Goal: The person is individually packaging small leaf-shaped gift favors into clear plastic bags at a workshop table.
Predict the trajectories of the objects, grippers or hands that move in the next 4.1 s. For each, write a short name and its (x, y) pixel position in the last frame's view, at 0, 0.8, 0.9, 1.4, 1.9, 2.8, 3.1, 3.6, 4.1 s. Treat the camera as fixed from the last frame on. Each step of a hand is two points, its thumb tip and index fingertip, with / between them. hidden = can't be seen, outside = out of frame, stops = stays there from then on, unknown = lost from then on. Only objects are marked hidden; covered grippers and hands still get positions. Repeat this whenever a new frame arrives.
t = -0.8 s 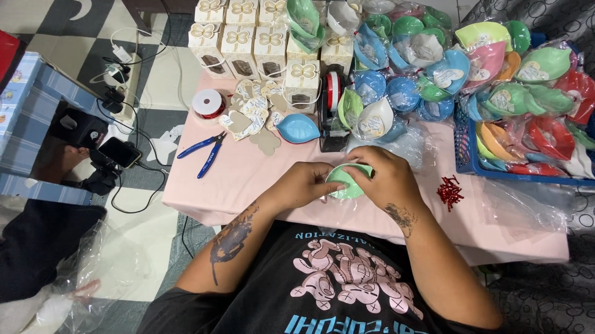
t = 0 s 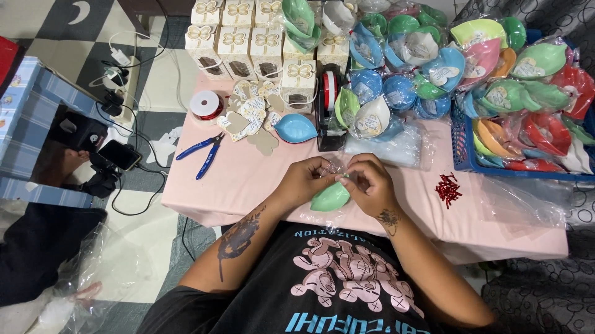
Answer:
green leaf-shaped dish: (331, 196) (334, 192) (332, 189) (329, 190) (327, 190) (333, 196) (338, 175) (332, 169) (334, 173)
small clear plastic bag: (332, 192) (337, 180) (335, 178) (332, 180) (332, 183) (335, 192) (344, 175) stops
butterfly-shaped paper tag: (264, 141) (264, 141) (264, 141) (264, 141) (292, 153) (348, 176) (368, 165) (382, 154) (364, 166)
left hand: (341, 178)/(337, 171) (334, 176)/(333, 178) (331, 173)/(333, 174) (322, 164)/(327, 167) (272, 149)/(267, 144) (339, 181)/(341, 170) (328, 171)/(318, 145) (327, 168)/(327, 150) (327, 175)/(329, 161)
right hand: (342, 180)/(346, 173) (355, 169)/(356, 173) (354, 171)/(353, 171) (346, 173)/(347, 174) (345, 175)/(347, 176) (350, 178)/(347, 176) (374, 164)/(368, 178) (393, 157)/(389, 154) (374, 161)/(377, 159)

